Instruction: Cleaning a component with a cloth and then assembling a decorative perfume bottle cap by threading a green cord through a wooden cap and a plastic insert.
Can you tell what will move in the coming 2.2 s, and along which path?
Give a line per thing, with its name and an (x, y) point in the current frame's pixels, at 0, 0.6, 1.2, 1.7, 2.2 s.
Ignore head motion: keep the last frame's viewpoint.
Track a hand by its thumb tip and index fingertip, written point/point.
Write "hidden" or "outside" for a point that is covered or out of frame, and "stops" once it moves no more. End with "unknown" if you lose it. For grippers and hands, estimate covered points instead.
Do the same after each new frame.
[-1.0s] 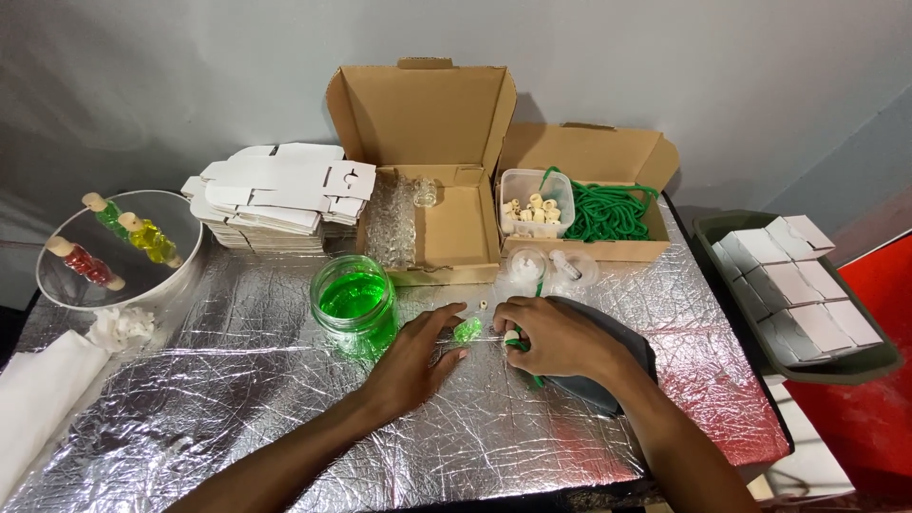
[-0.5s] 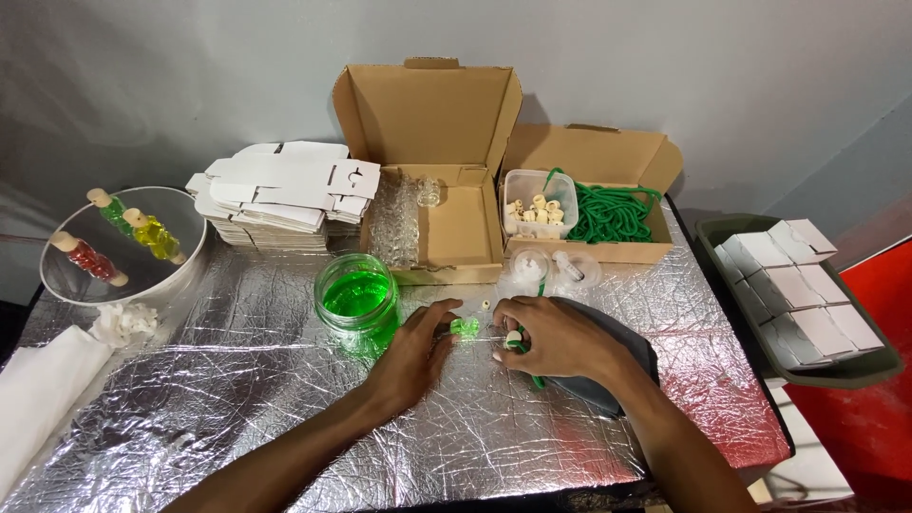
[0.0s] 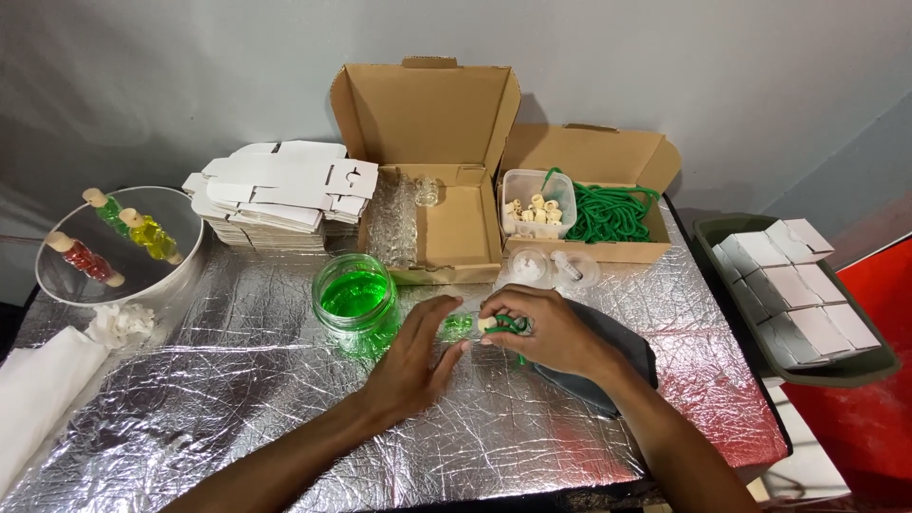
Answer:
wooden cap with green cord: (489, 325) (464, 340) (462, 354) (453, 348) (419, 328)
left hand: (461, 347)/(461, 307) (463, 357)/(467, 319) (472, 366)/(481, 334) (471, 356)/(463, 349) (437, 329)/(437, 321)
right hand: (492, 339)/(482, 321) (471, 354)/(479, 338) (499, 324)/(503, 327) (543, 271)/(540, 267) (555, 260)/(548, 254)

